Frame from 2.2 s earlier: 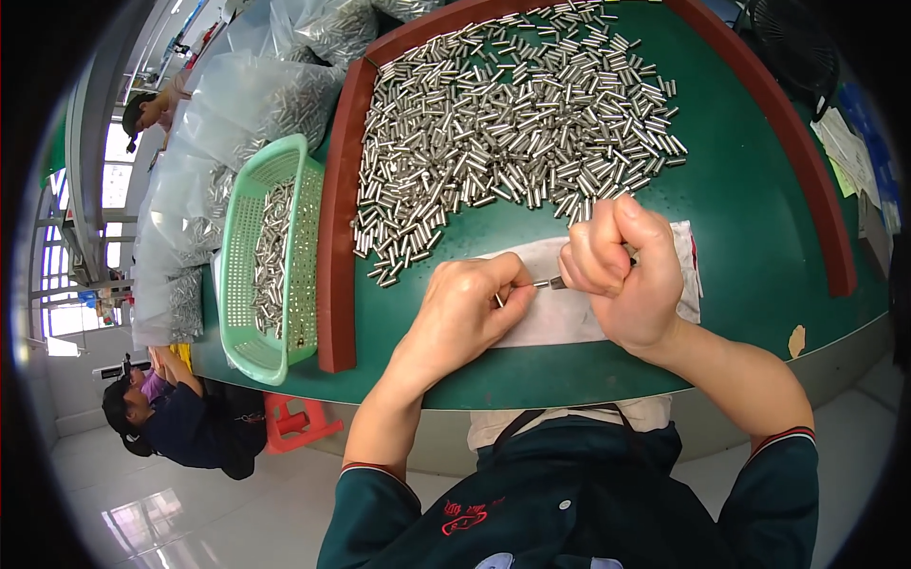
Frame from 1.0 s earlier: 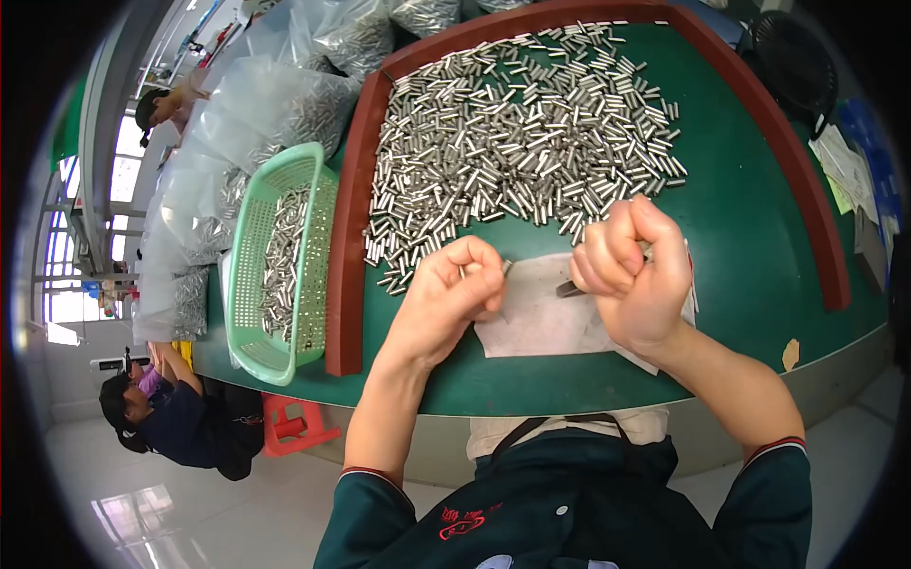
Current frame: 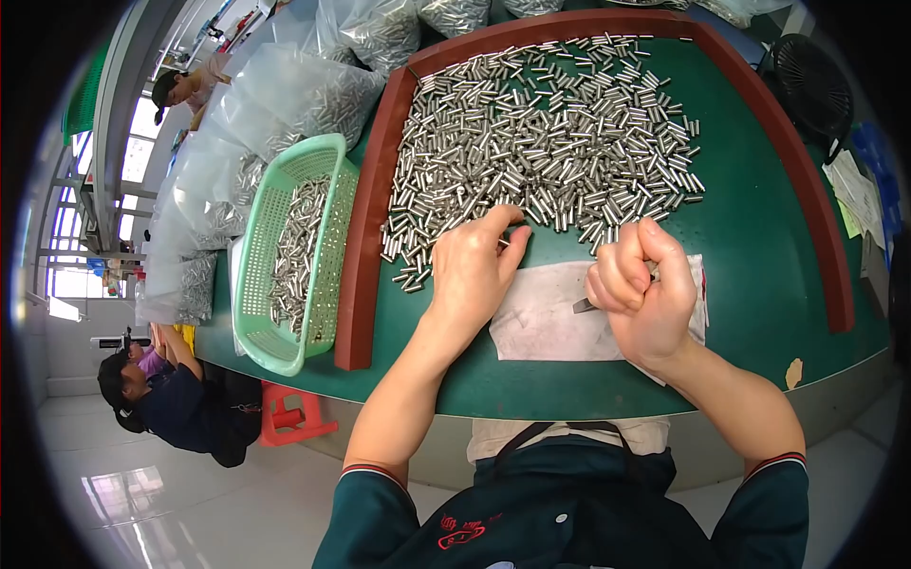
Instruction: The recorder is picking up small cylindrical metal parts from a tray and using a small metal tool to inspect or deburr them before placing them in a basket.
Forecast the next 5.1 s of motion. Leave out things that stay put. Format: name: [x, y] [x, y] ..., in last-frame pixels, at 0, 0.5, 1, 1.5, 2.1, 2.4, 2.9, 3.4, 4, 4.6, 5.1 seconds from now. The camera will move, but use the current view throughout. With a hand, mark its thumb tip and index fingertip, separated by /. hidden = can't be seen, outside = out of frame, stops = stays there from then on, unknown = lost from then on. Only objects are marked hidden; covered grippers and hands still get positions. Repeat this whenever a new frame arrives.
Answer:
handful of small metal cylinders: [496, 291] [512, 312] [528, 324] [528, 323] [527, 318] [510, 301] [482, 272] hidden hidden hidden hidden
small metal cylinder: [504, 242] [554, 312] [561, 312] [560, 313] [561, 308] [524, 277] [494, 248] hidden hidden hidden hidden
small metal cylinder: hidden hidden hidden hidden hidden hidden hidden hidden [524, 222] [565, 304] [564, 304]
left hand: [518, 232]/[513, 220] [540, 314]/[542, 301] [548, 322]/[537, 319] [547, 321]/[539, 318] [552, 315]/[538, 316] [507, 274]/[516, 270] [477, 233]/[511, 240] [273, 231]/[246, 218] [512, 231]/[514, 222] [549, 311]/[543, 309] [549, 311]/[542, 312]

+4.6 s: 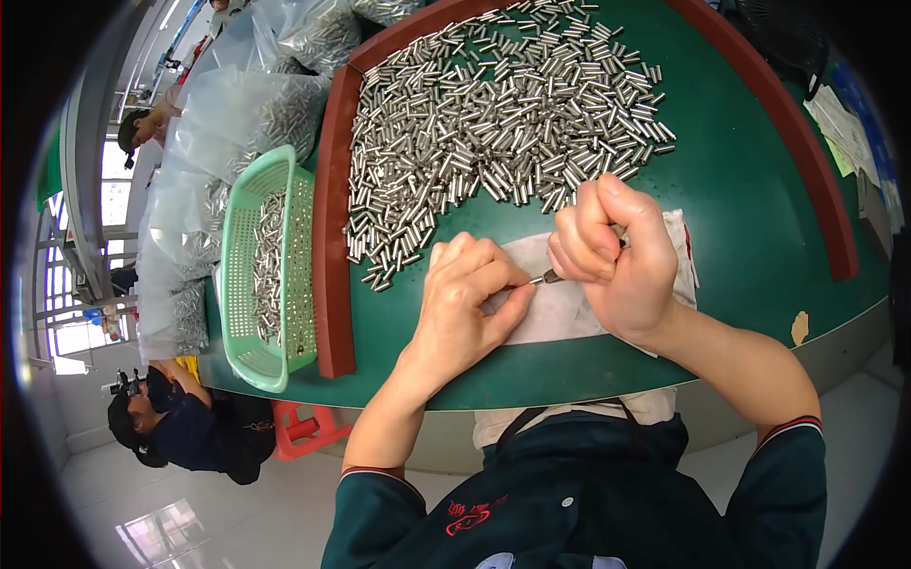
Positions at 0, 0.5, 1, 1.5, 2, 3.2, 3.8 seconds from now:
small metal deburring tool: [552, 276] [546, 277] [552, 276] [577, 251] [569, 255] [547, 275] [542, 277]
small metal cylinder: [537, 280] [536, 280] [536, 276] [481, 202] hidden hidden hidden
left hand: [521, 290]/[513, 289] [521, 290]/[513, 292] [522, 284]/[515, 286] [465, 201]/[482, 188] [424, 176]/[447, 193] [515, 289]/[510, 287] [517, 292]/[512, 294]
right hand: [604, 175]/[613, 250] [592, 183]/[605, 261] [587, 181]/[603, 242] [640, 128]/[651, 191] [629, 134]/[645, 195] [596, 175]/[608, 252] [593, 181]/[608, 255]

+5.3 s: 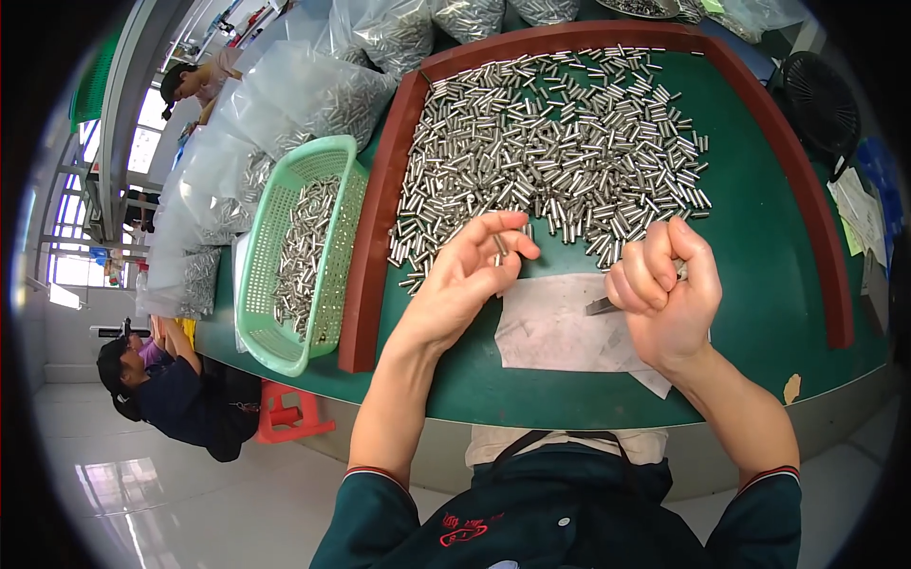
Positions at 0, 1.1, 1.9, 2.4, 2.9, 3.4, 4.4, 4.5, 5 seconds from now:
small metal cylinder: hidden hidden [566, 313] [568, 315] [567, 316] [548, 282] hidden hidden hidden
small metal cylinder: hidden hidden hidden hidden hidden hidden [523, 249] [528, 255] [567, 312]
left hand: [514, 268]/[518, 223] [497, 251]/[506, 237] [553, 319]/[543, 317] [552, 322]/[539, 321] [556, 322]/[541, 323] [538, 288]/[534, 287] [511, 250]/[510, 246] [517, 264]/[516, 260] [548, 319]/[541, 318]

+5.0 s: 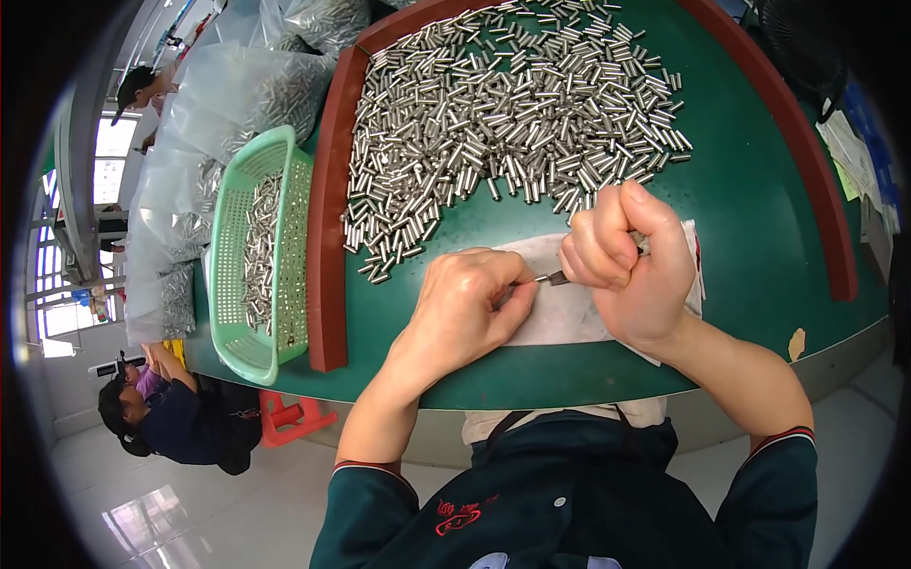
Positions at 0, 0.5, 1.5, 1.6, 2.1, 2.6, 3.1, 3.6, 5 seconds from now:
small metal deburring tool: [559, 277] [556, 276] [579, 265] [577, 267] [577, 267] [583, 265] [564, 272] [559, 272] hidden
small metal cylinder: [541, 279] [540, 280] [470, 221] [467, 219] hidden hidden hidden hidden hidden
small metal cylinder: hidden hidden hidden hidden hidden [503, 206] [544, 274] [544, 275] hidden
left hand: [521, 289]/[513, 289] [522, 289]/[513, 293] [459, 230]/[467, 225] [450, 222]/[462, 216] [456, 187]/[454, 215] [493, 222]/[484, 221] [526, 283]/[518, 282] [531, 283]/[517, 287] [441, 194]/[437, 219]
right hand: [623, 183]/[631, 259] [618, 183]/[626, 260] [659, 154]/[665, 230] [660, 157]/[664, 233] [649, 158]/[659, 231] [657, 159]/[662, 234] [625, 176]/[631, 253] [608, 188]/[621, 264] unknown

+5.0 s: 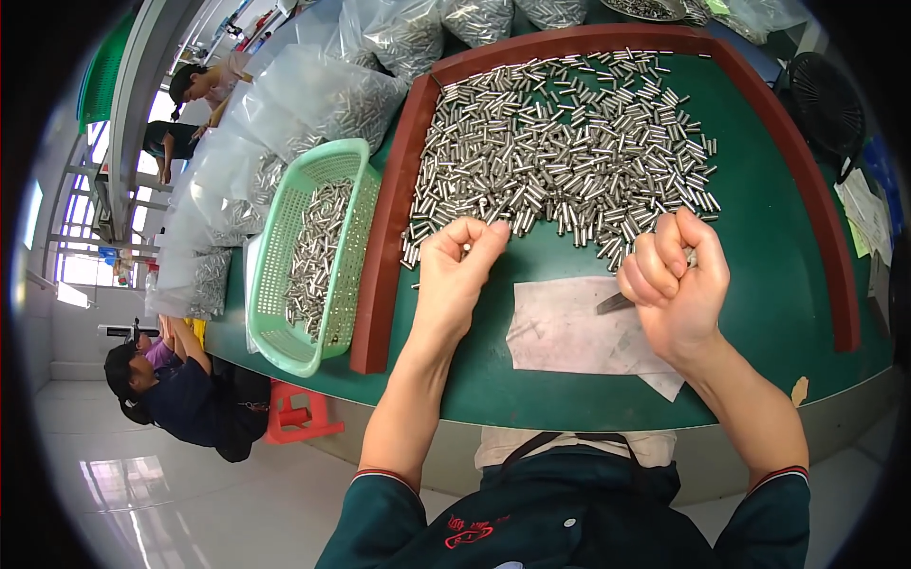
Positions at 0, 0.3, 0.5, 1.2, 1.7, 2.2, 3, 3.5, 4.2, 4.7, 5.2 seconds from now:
small metal deburring tool: hidden [614, 307] [618, 301] hidden hidden [610, 309] [611, 311] [606, 312] [597, 314] [600, 311] [604, 307]
small metal cylinder: hidden hidden [571, 307] [577, 317] [578, 314] [543, 266] hidden hidden hidden hidden hidden
small metal cylinder: hidden hidden hidden hidden hidden hidden [522, 236] [531, 259] [575, 316] stops
left hand: [502, 229]/[495, 251] [515, 235]/[504, 235] [553, 315]/[552, 313] [559, 323]/[558, 322] [563, 322]/[557, 326] [528, 269]/[540, 262] [520, 248]/[512, 229] [519, 264]/[514, 257] [557, 321]/[552, 322] stops

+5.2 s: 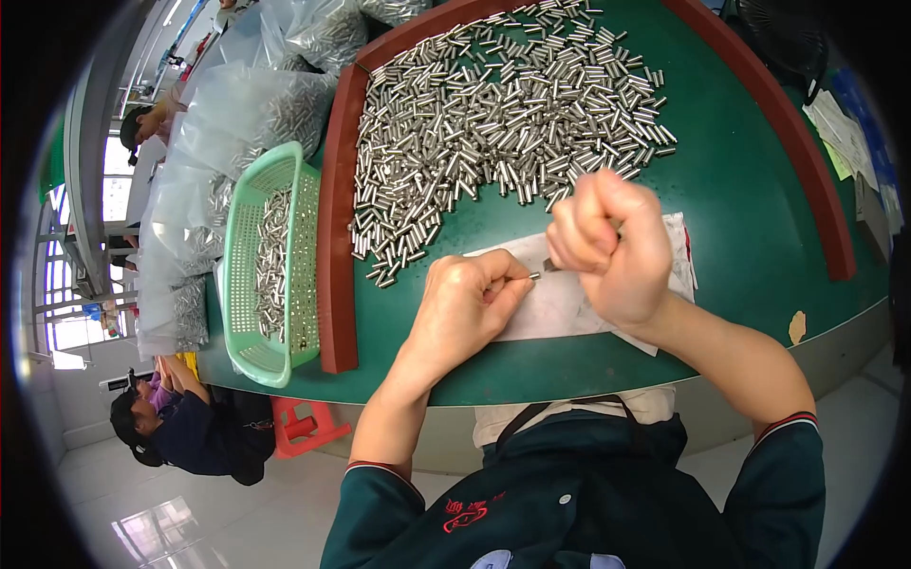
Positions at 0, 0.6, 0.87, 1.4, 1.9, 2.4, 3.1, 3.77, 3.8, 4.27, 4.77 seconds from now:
small metal deburring tool: [552, 265] [571, 256] [570, 259] [576, 258] [558, 269] [557, 271] [563, 260] stops
small metal cylinder: [534, 276] [471, 224] hidden hidden hidden hidden hidden hidden hidden hidden hidden
small metal cylinder: hidden hidden hidden [503, 240] [541, 276] [543, 278] [514, 253] hidden hidden hidden hidden
left hand: [517, 284]/[511, 283] [457, 224]/[481, 217] [436, 206]/[448, 220] [497, 252]/[490, 244] [529, 288]/[517, 282] [531, 288]/[521, 284] [511, 263]/[503, 261] [449, 194]/[465, 219] [456, 193]/[467, 217] [475, 217]/[461, 216] [486, 203]/[458, 206]
right hand: [600, 170]/[611, 242] [638, 147]/[644, 213] [633, 150]/[643, 217] [636, 153]/[646, 221] [607, 171]/[618, 243] [606, 175]/[616, 247] [626, 161]/[635, 232] [625, 160]/[634, 230] [625, 160]/[634, 230] [623, 162]/[633, 232] [617, 163]/[629, 232]

